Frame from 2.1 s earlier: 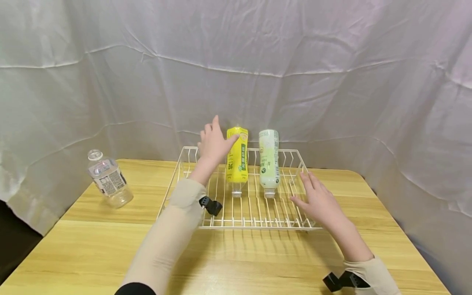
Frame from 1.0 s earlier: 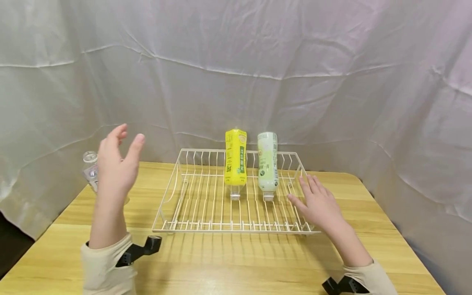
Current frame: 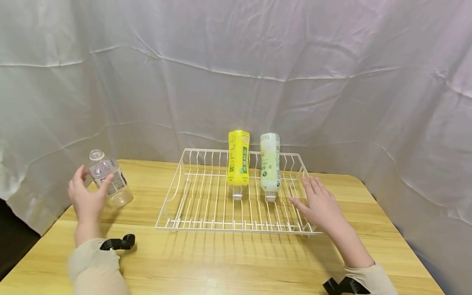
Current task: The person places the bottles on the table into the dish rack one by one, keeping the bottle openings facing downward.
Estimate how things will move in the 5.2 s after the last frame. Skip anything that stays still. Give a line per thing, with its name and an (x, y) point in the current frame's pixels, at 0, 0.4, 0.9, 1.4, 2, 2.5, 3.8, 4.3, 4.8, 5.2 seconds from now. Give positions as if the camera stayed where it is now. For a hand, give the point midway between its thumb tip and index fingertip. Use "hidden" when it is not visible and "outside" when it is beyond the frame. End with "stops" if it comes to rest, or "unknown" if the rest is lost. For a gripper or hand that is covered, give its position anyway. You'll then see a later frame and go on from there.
clear plastic bottle with blue and white label: (111, 179) (110, 179) (116, 177) (113, 171) (120, 152) (152, 142) (239, 182) (251, 195) (258, 195) (260, 188)
left hand: (98, 169) (113, 181) (123, 191) (120, 186) (118, 163) (138, 153) (214, 178) (229, 188) (232, 184) (228, 175)

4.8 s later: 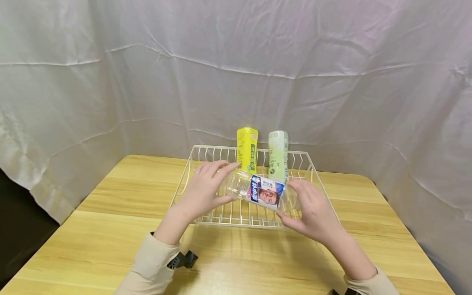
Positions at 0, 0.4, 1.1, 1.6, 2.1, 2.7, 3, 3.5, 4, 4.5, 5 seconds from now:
clear plastic bottle with blue and white label: (264, 192) (267, 184) (260, 187) (252, 180) (209, 162) (194, 163) (197, 167) (203, 171) (208, 167) (214, 162) (217, 162)
left hand: (239, 181) (235, 172) (232, 170) (225, 160) (191, 145) (184, 145) (191, 150) (201, 154) (207, 141) (214, 137) (216, 133)
right hand: (284, 197) (289, 194) (283, 198) (283, 195) (301, 177) (303, 183) (302, 185) (301, 186) stops

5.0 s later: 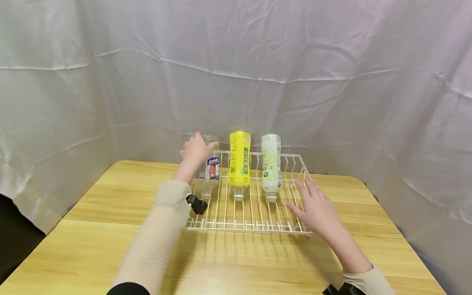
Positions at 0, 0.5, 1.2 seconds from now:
left hand: (209, 137) (212, 138) (210, 127)

